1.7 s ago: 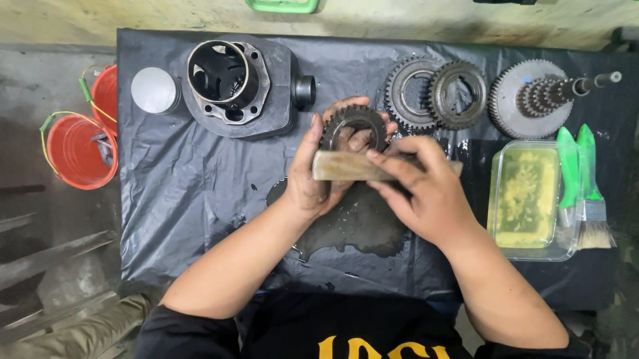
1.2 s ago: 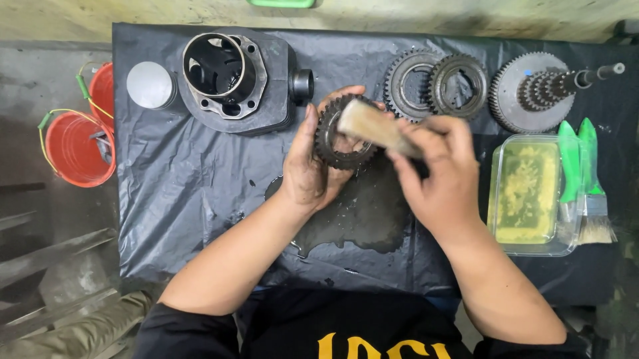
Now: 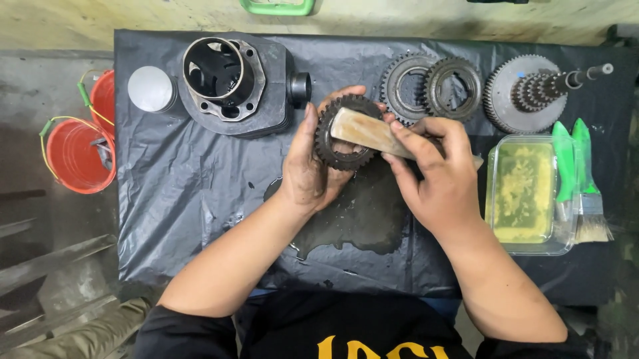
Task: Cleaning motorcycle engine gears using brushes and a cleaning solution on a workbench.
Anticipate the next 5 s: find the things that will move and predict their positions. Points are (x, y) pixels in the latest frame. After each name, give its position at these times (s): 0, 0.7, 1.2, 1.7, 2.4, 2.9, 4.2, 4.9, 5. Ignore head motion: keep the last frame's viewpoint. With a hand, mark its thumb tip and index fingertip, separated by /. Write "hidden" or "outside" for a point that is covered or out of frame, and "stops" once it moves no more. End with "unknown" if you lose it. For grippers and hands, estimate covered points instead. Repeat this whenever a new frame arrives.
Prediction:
long wooden wire brush: (404, 142) (407, 140) (402, 142) (405, 145) (405, 145) (419, 143) (385, 160) (392, 154) (396, 147)
left hand: (306, 107)/(361, 86) (309, 102)/(363, 84) (308, 101)/(362, 82) (306, 94)/(363, 84) (308, 96)/(365, 84) (305, 105)/(362, 91) (303, 111)/(357, 96) (305, 112)/(359, 98) (307, 113)/(359, 101)
right hand: (392, 151)/(396, 126) (392, 148)/(397, 121) (389, 151)/(392, 124) (391, 152)/(395, 128) (391, 153)/(397, 128) (400, 152)/(417, 123) (369, 170)/(370, 148) (378, 165)/(381, 143) (384, 158)/(394, 136)

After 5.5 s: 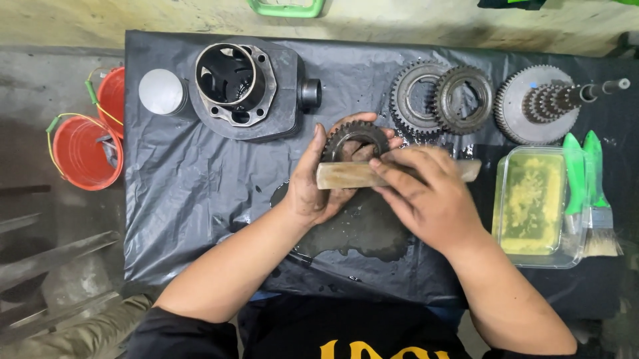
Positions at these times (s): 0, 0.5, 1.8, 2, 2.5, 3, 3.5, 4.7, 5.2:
small dark steel ring gear: (355, 153) (348, 152) (367, 173) (369, 174) (375, 178) (372, 176) (371, 171) (381, 158) (376, 166)
long wooden wire brush: (398, 174) (412, 146) (418, 179) (420, 177) (411, 188) (435, 174) (457, 166) (468, 172) (458, 169)
left hand: (316, 123)/(371, 114) (313, 121)/(367, 115) (339, 140)/(388, 135) (343, 142)/(390, 137) (346, 144)/(397, 138) (344, 144)/(397, 137) (341, 140)/(395, 132) (377, 115)/(424, 135) (367, 127)/(410, 141)
right hand: (380, 183)/(377, 166) (383, 179)/(369, 162) (378, 194)/(399, 178) (387, 182)/(403, 179) (372, 197)/(388, 201) (398, 171)/(413, 183) (419, 158)/(439, 173) (433, 158)/(454, 165) (413, 157)/(437, 164)

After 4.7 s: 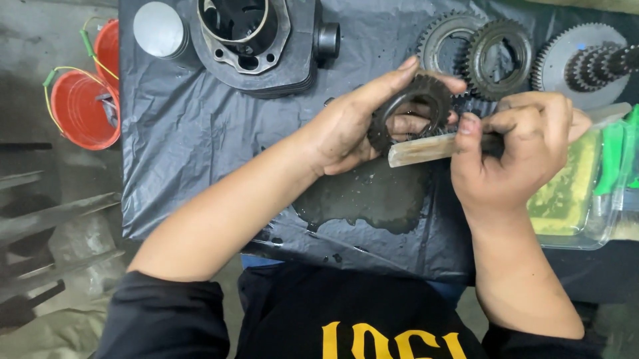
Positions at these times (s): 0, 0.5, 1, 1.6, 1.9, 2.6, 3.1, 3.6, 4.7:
small dark steel ring gear: (410, 115) (403, 125) (399, 122) (399, 113) (405, 124) (401, 117) (385, 93) (385, 99) (355, 98)
long wooden wire brush: (509, 136) (495, 133) (460, 140) (497, 131) (502, 129) (525, 96) (515, 54) (513, 76) (476, 74)
green-handled paintbrush: (609, 177) (609, 177) (609, 177) (609, 177) (609, 177) (609, 177) (609, 177) (609, 177) (569, 209)
left hand: (413, 60)/(463, 90) (397, 77)/(445, 97) (386, 76)/(437, 90) (378, 67)/(434, 79) (391, 81)/(444, 93) (415, 120)/(444, 82) (401, 97)/(432, 52) (405, 106)/(437, 65) (369, 102)/(404, 61)
right hand: (471, 117)/(490, 128) (445, 117)/(469, 128) (405, 140)/(432, 142) (448, 112)/(470, 125) (452, 106)/(471, 119) (515, 136)/(533, 103) (423, 211)/(423, 179) (516, 176)/(519, 158) (592, 201)/(593, 190)

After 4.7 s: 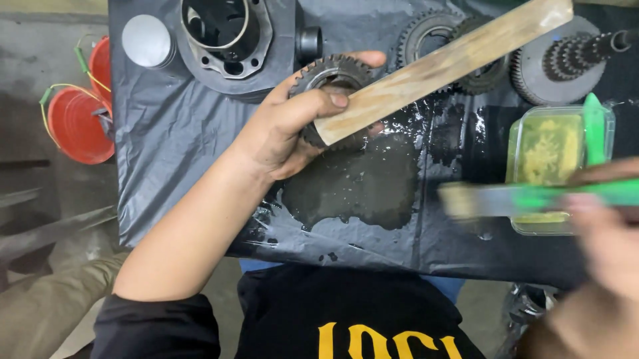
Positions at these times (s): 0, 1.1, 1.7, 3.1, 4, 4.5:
small dark steel ring gear: (333, 99) (301, 80) (297, 81) (300, 74) (315, 93) (318, 107)
long wooden wire brush: (445, 70) (417, 50) (412, 50) (411, 48) (435, 64) (431, 70)
green-handled paintbrush: (554, 197) (406, 124) (407, 134) (344, 165) (389, 172) (441, 151)
left hand: (346, 102)/(379, 62) (317, 86)/(357, 37) (308, 87)/(348, 40) (311, 79)/(352, 31) (328, 99)/(369, 54) (328, 112)/(363, 66)
right hand: (572, 188)/(573, 178) (404, 134)/(409, 112) (411, 141)/(404, 130) (348, 174)/(340, 159) (398, 176)/(383, 166) (444, 155)/(436, 141)

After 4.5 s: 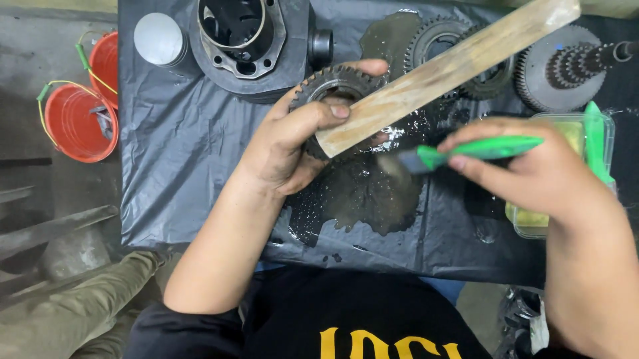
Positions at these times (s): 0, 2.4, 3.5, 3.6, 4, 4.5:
small dark steel ring gear: (335, 109) (367, 138) (364, 136) (365, 136) (364, 137) (361, 129)
long wooden wire brush: (449, 76) (449, 135) (446, 133) (447, 133) (439, 138) (444, 110)
green-handled paintbrush: (451, 155) outside (608, 165) (613, 164) (619, 160) (619, 160)
left hand: (347, 114)/(380, 70) (378, 142)/(405, 112) (375, 139)/(402, 111) (375, 139)/(403, 111) (375, 140)/(402, 114) (341, 89)/(393, 95)
right hand: (454, 159)/(446, 145) outside (616, 147)/(622, 139) (623, 143)/(626, 135) (475, 169)/(492, 119) (401, 145)/(383, 119)

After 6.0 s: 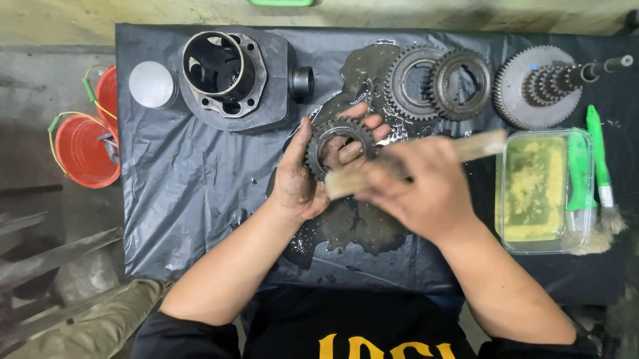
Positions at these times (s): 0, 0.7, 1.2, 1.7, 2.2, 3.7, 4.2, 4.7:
long wooden wire brush: (416, 164) (422, 169) (435, 163) (451, 157) (423, 173) (444, 162) (431, 168) (448, 159)
right hand: (356, 189)/(369, 161) (367, 190)/(376, 165) (376, 180)/(391, 162) (382, 171)/(401, 150) (375, 198)/(384, 173) (380, 174)/(393, 144) (375, 191)/(383, 159) (382, 168)/(395, 142)

